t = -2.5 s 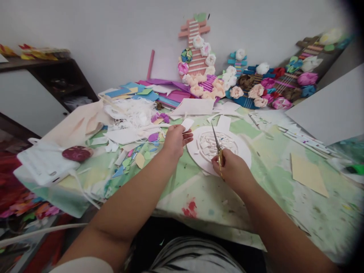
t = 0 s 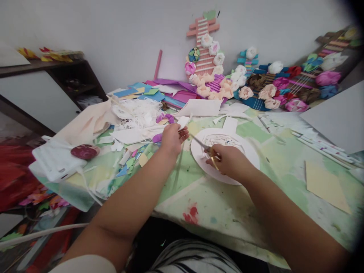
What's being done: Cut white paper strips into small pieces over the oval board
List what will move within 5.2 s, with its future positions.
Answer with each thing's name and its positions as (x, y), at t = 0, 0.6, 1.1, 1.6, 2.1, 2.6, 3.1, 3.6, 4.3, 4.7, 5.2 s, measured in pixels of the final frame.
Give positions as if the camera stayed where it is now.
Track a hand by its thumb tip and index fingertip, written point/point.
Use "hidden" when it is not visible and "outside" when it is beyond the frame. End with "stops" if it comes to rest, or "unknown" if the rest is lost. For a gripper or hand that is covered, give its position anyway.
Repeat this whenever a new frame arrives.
gold-handled scissors: (209, 151) (227, 134) (247, 131) (238, 151) (235, 152) (235, 151) (234, 153) (233, 155) stops
small white paper piece: (183, 122) (174, 119) (200, 126) (212, 134) (209, 135) (208, 135) (211, 137) (209, 136) (211, 139) (212, 140) (208, 137)
left hand: (181, 127)/(179, 124) (173, 123)/(171, 121) (198, 129)/(195, 126) (211, 137)/(209, 134) (208, 133)/(210, 130) (209, 132)/(209, 129) (211, 134)/(212, 132) (210, 133)/(210, 132) (213, 137)/(213, 136) (214, 137)/(214, 137) (208, 133)/(209, 133)
right hand: (212, 159)/(215, 158) (215, 145)/(218, 144) (234, 141)/(245, 148) (235, 159)/(249, 165) (234, 160)/(247, 165) (237, 161)/(246, 161) (235, 162)/(245, 166) (234, 163)/(245, 170) (231, 164)/(246, 171) (231, 166)/(246, 172) (230, 167)/(242, 170)

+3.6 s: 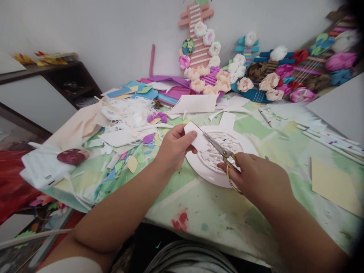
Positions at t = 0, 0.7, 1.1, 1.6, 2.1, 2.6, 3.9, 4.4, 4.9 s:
gold-handled scissors: (226, 155) (225, 154) (227, 155) (224, 156) (227, 157) (227, 158) (227, 161) (231, 161) (228, 165)
small white paper piece: (196, 136) (198, 138) (199, 140) (193, 137) (193, 136) (192, 136) (197, 139) (209, 150) (206, 147)
left hand: (197, 132)/(198, 131) (200, 137)/(201, 135) (201, 137)/(201, 137) (193, 133)/(194, 133) (193, 133)/(194, 135) (193, 133)/(193, 134) (199, 137)/(199, 141) (212, 145)/(214, 149) (206, 144)/(209, 146)
right hand: (227, 164)/(239, 171) (223, 165)/(240, 173) (223, 168)/(240, 173) (222, 168)/(236, 171) (223, 170)/(240, 175) (223, 169)/(239, 173) (220, 174)/(238, 180) (226, 176)/(239, 174) (222, 176)/(237, 180)

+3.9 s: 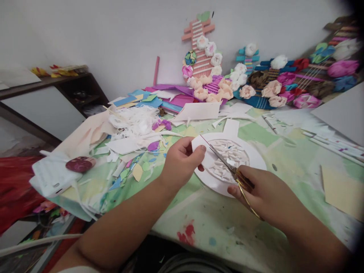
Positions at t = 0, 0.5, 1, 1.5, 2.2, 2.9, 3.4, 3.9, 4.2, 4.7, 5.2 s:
gold-handled scissors: (234, 171) (237, 170) (234, 174) (234, 172) (249, 161) (251, 158) (232, 168) (232, 170) (233, 172) (230, 177) (231, 178)
small white paper piece: (203, 149) (216, 160) (212, 157) (212, 156) (208, 155) (224, 165) (205, 143) (207, 144) (208, 144) (209, 146) (205, 147)
left hand: (205, 147)/(205, 151) (218, 156)/(220, 158) (213, 154)/(215, 156) (213, 153)/(212, 159) (211, 160)/(220, 152) (227, 172)/(227, 168) (212, 150)/(210, 145) (214, 151)/(213, 147) (216, 152)/(214, 148) (216, 154)/(216, 150) (216, 156)/(215, 152)
right hand: (227, 185)/(246, 191) (233, 186)/(246, 184) (229, 186)/(244, 190) (228, 186)/(245, 189) (228, 173)/(232, 179) (230, 173)/(236, 172) (223, 182)/(239, 184) (224, 186)/(236, 183) (223, 187)/(235, 185) (222, 183)/(232, 189) (221, 182)/(234, 193)

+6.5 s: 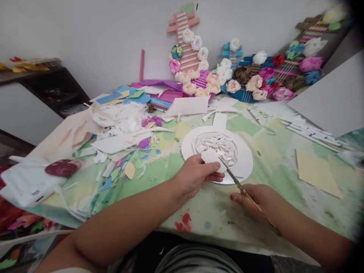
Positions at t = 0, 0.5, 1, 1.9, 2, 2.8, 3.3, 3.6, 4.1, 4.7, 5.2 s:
gold-handled scissors: (239, 185) (243, 187) (244, 186) (242, 189) (243, 189) (304, 168) (283, 150) (258, 153) (242, 168) (243, 174) (241, 176)
small white paper piece: (211, 158) (218, 165) (220, 168) (226, 176) (227, 176) (266, 157) (220, 148) (218, 150) (220, 151) (222, 157) (220, 158)
left hand: (222, 165)/(221, 165) (230, 173)/(230, 173) (232, 177)/(231, 176) (238, 188)/(236, 188) (240, 189)/(238, 188) (278, 166)/(272, 154) (224, 152)/(221, 153) (222, 156)/(221, 151) (226, 156)/(218, 153) (229, 164)/(218, 163) (224, 169)/(225, 174)
right hand: (230, 193)/(244, 209) (233, 197)/(244, 209) (234, 195)/(248, 206) (232, 197)/(244, 211) (234, 197)/(245, 211) (300, 167)/(304, 195) (266, 151)/(262, 161) (245, 157)/(246, 166) (233, 172)/(246, 182) (235, 181)/(249, 191) (232, 183)/(245, 191)

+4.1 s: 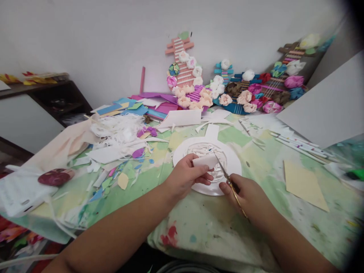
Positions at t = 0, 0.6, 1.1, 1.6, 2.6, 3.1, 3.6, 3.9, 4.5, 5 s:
gold-handled scissors: (229, 179) (229, 185) (227, 187) (224, 183) (231, 188) (237, 195) (236, 190) (241, 172) (202, 181) (222, 157)
small white paper piece: (205, 162) (207, 167) (206, 169) (203, 169) (205, 180) (208, 185) (207, 182) (192, 153) (177, 144) (183, 145)
left hand: (211, 166)/(204, 164) (213, 175)/(204, 173) (209, 179)/(209, 185) (213, 167)/(210, 176) (209, 197)/(216, 170) (212, 206)/(216, 177) (212, 195)/(214, 175) (198, 157)/(195, 147) (184, 151)/(182, 141) (188, 152)/(188, 147)
right hand: (220, 183)/(232, 193) (221, 191)/(235, 202) (218, 193)/(231, 202) (217, 189)/(231, 202) (224, 198)/(240, 208) (229, 204)/(248, 215) (227, 198)/(247, 207) (231, 178)/(249, 190) (209, 188)/(209, 192) (213, 168)/(220, 171)

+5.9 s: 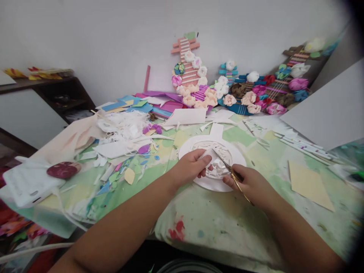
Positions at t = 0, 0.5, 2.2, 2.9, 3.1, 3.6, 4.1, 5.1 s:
gold-handled scissors: (230, 169) (238, 166) hidden (245, 166) (234, 171) (233, 177) (230, 179) (226, 176)
small white paper piece: (208, 156) (210, 159) (211, 155) (213, 155) (212, 152) (214, 159) (213, 162) (210, 163)
left hand: (215, 157)/(214, 166) (213, 162)/(212, 165) (211, 158)/(208, 155) (214, 156)/(214, 156) (214, 156)/(213, 157) (218, 164)/(215, 168) (218, 167)/(213, 172) (215, 166)/(206, 174)
right hand: (222, 178)/(238, 183) (232, 178)/(246, 181) unknown

